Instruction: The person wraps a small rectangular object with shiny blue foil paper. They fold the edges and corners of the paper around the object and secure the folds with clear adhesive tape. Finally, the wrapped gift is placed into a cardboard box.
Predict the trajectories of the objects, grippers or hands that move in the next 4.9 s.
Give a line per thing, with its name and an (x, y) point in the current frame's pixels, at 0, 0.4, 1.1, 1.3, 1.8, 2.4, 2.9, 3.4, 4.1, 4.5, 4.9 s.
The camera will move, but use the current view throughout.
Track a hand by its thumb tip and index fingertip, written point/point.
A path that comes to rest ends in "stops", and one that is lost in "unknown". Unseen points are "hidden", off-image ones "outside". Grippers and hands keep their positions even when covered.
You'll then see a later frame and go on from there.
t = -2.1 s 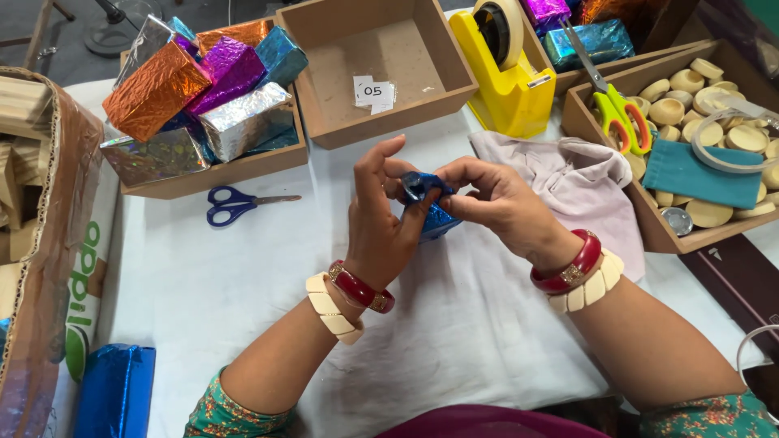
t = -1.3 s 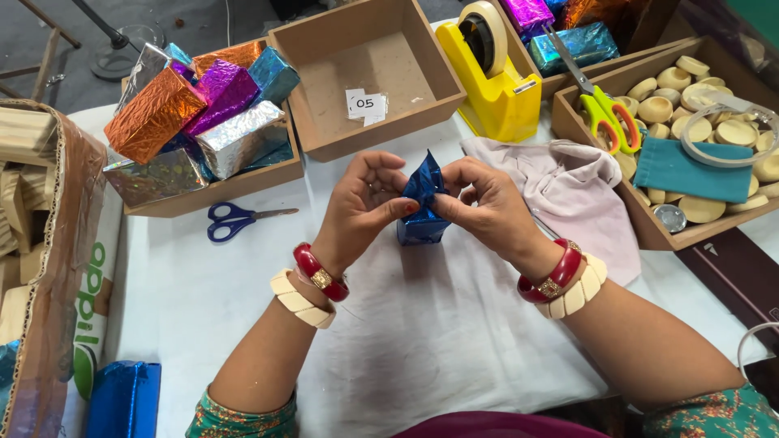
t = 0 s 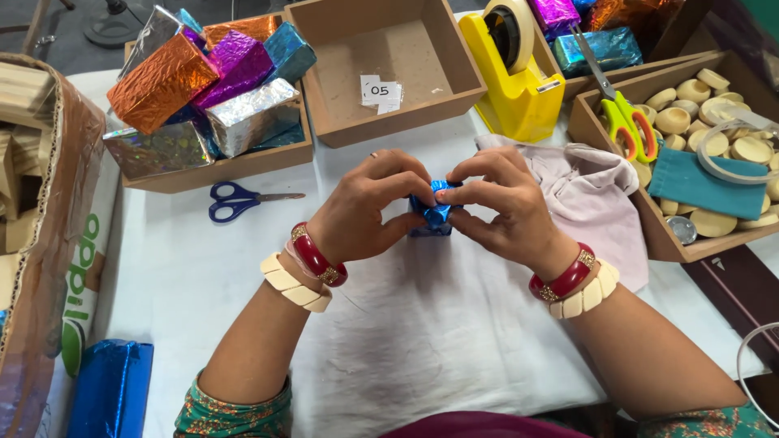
small box wrapped in shiny blue foil: (432, 211) (431, 202) (434, 203) (435, 202) (433, 198) (430, 198) (423, 191) (458, 229) (434, 210) (454, 224) (455, 213)
left hand: (423, 221)/(426, 204) (420, 213)/(425, 189) (424, 213)/(417, 172) (426, 212)/(426, 173) (420, 212)/(421, 194) (434, 190)/(403, 151) (443, 233)/(459, 226) (464, 275)/(484, 296) (445, 252)/(447, 245) (455, 243)/(428, 203) (453, 238)/(428, 191)
right hand: (450, 213)/(443, 198) (456, 210)/(455, 206) (448, 209)/(451, 204) (448, 209)/(451, 206) (448, 204)/(441, 202) (457, 198)/(438, 191) (488, 189)/(484, 170) (494, 185)/(489, 176) (466, 246)/(463, 215) (461, 248)/(470, 198) (466, 229)/(477, 185)

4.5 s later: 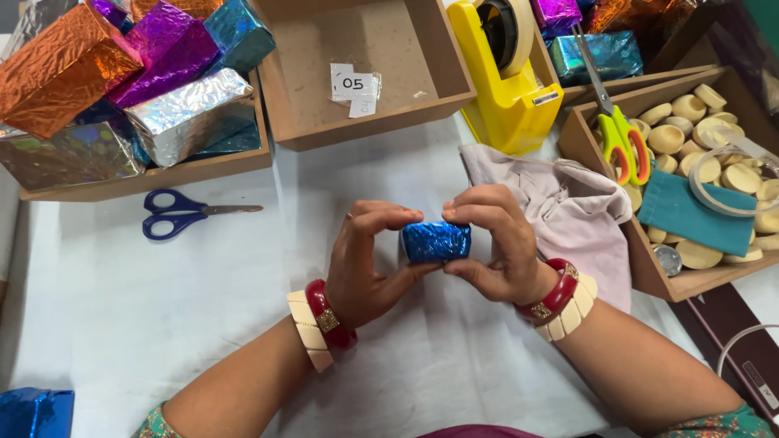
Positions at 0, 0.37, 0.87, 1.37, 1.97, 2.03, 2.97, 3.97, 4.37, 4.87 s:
small box wrapped in shiny blue foil: (436, 241) (436, 227) (436, 223) (432, 223) (436, 220) (436, 222) (390, 220) (381, 216) (384, 208) (383, 203)
piece of clear adhesive tape: hidden hidden hidden hidden hidden hidden (530, 99) hidden hidden (397, 219)
left hand: (435, 261)/(408, 218) (432, 255)/(408, 204) (425, 245)/(411, 200) (423, 247)/(409, 216) (428, 245)/(410, 226) (428, 245)/(403, 227) (387, 221)/(353, 186) (376, 215)/(341, 185) (375, 208)/(342, 180) (379, 208)/(344, 179)
right hand: (441, 268)/(454, 213) (445, 243)/(461, 196) (435, 256)/(455, 178) (438, 244)/(459, 206) (443, 243)/(467, 218) (448, 244)/(481, 217) (543, 100)/(541, 104) (542, 127)/(539, 135) (481, 180)/(477, 180) (404, 223)/(401, 223)

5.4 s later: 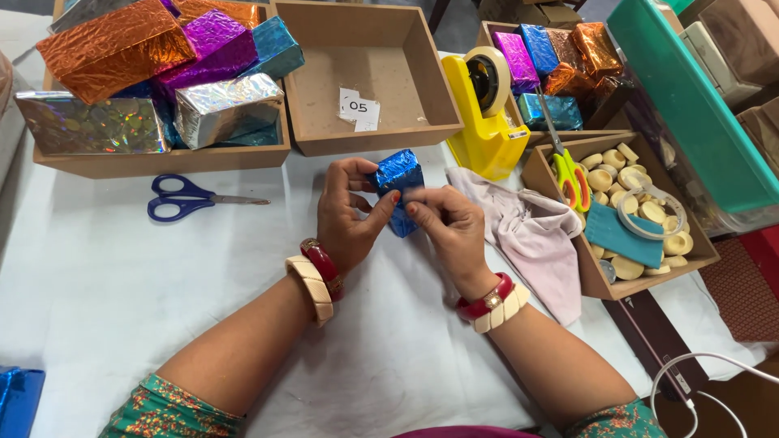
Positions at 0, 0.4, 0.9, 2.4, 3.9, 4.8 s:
small box wrapped in shiny blue foil: (399, 190) (404, 190) (407, 190) (395, 191) (410, 217) (418, 210)
left hand: (396, 196)/(370, 168) (400, 200)/(374, 170) (405, 202)/(379, 173) (417, 201)/(380, 180) (383, 248)/(393, 189) (392, 232)/(390, 187)
right hand: (411, 210)/(411, 199) (414, 214)/(414, 208) (418, 206)/(416, 213) (417, 204)/(412, 209) (418, 241)/(407, 188) (453, 192)/(441, 169)

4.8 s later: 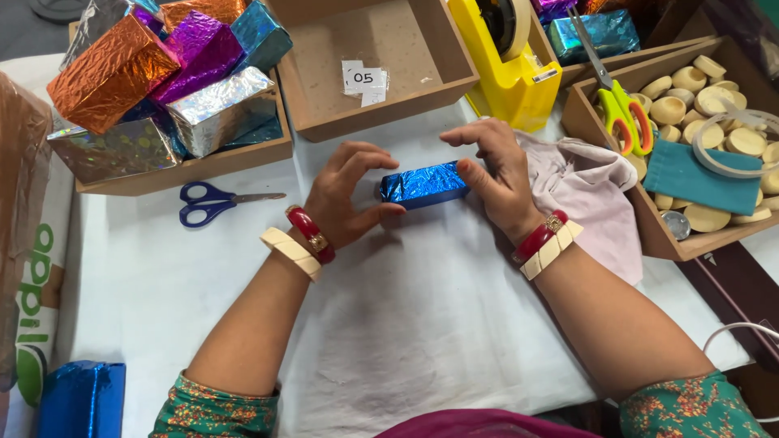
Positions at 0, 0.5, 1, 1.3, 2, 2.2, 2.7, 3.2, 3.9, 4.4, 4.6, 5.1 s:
small box wrapped in shiny blue foil: (425, 186) (426, 187) (351, 179) (362, 197) (386, 196) (381, 197) (380, 193) (366, 187) (384, 203) (388, 208) stops
piece of clear adhesive tape: hidden hidden hidden hidden (534, 41) (544, 43) (549, 97) (502, 132) (427, 188) (413, 187) (412, 184) (463, 138)
left hand: (403, 212)/(392, 166) (399, 218)/(373, 173) (337, 153)/(315, 99) (347, 163)/(347, 123) (390, 194)/(383, 141) (388, 194)/(379, 138) (372, 170)/(371, 139) (341, 144)/(358, 130) (374, 159)/(392, 152) (380, 165)/(399, 158) (379, 165)/(399, 161) (383, 168)/(405, 163)
right hand: (457, 164)/(449, 137) (429, 200)/(427, 175) (541, 78)/(549, 62) (562, 49)/(554, 54) (543, 57)/(538, 49) (565, 47)/(559, 48) (562, 98)/(560, 110) (545, 108)/(546, 122) (430, 193)/(433, 195) (411, 191)/(426, 185) (408, 192)/(423, 179) (459, 146)/(476, 142)

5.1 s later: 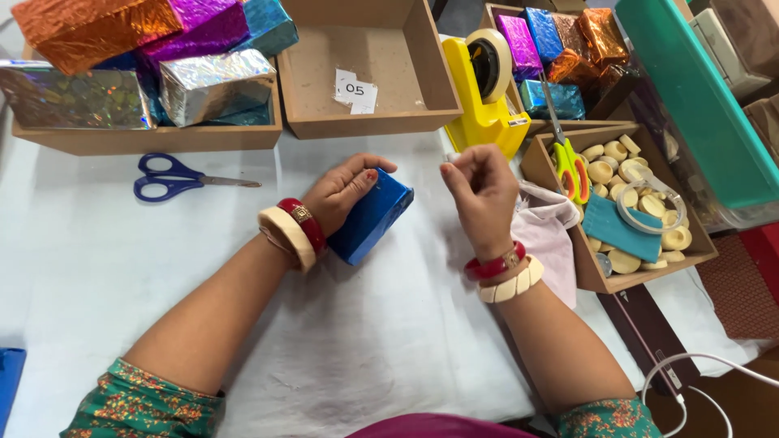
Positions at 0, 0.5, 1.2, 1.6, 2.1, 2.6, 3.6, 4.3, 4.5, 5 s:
small box wrapped in shiny blue foil: (371, 217) (369, 214) (365, 208) (367, 207) (378, 197) (390, 200) (419, 212) (412, 213) stops
piece of clear adhesive tape: (449, 159) (405, 187) hidden hidden hidden hidden hidden hidden hidden hidden
piece of clear adhesive tape: hidden hidden hidden hidden hidden hidden hidden (514, 106) (532, 114) (494, 147)
left hand: (375, 173)/(392, 173) (370, 170)/(387, 168) (364, 162)/(381, 160) (364, 164)/(379, 157) (372, 169)/(362, 133) (400, 202)/(376, 145) (418, 237)/(427, 195) (403, 206)/(410, 183) (407, 207)/(407, 178) (408, 217)/(401, 182)
right hand: (445, 166)/(460, 164) (410, 192)/(410, 179) (400, 205)/(398, 170) (415, 206)/(415, 150) (400, 209)/(402, 155) (411, 209)/(405, 156) (536, 103)/(527, 104) (522, 113)/(519, 115) (555, 115)/(550, 118) (512, 146)/(506, 151)

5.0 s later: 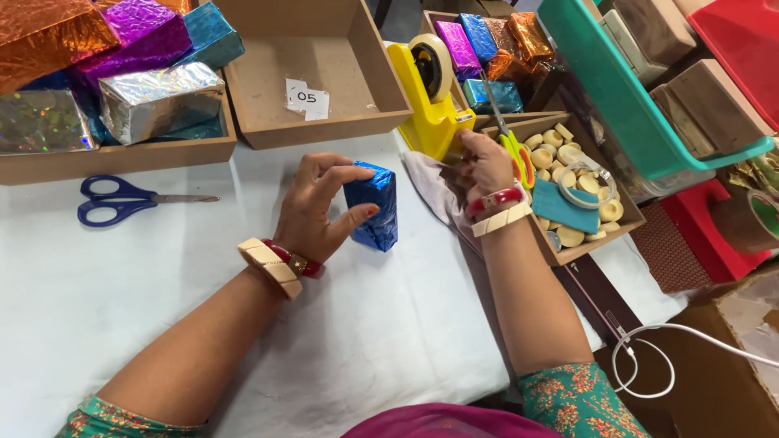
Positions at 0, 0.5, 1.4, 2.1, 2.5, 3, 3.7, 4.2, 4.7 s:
small box wrapped in shiny blue foil: (372, 206) (364, 206) (372, 198) (356, 185) (359, 186) (355, 205) (354, 203) (365, 192) (361, 188)
piece of clear adhesive tape: (449, 133) (403, 180) (399, 190) hidden hidden hidden hidden hidden hidden
left hand: (374, 209)/(364, 175) (367, 205)/(358, 167) (383, 215)/(396, 193) (370, 201)/(361, 169) (332, 195)/(316, 164) (343, 241)/(345, 155) (340, 237)/(346, 154) (309, 152)/(316, 117) (299, 149)/(314, 119)
right hand: (468, 132)/(463, 138) (410, 180)/(411, 181) (404, 189)/(419, 201) (376, 192)/(398, 213) (358, 227)/(362, 160) (383, 236)/(369, 176) (388, 237)/(372, 178) (441, 144)/(379, 123) (452, 132)/(379, 118)

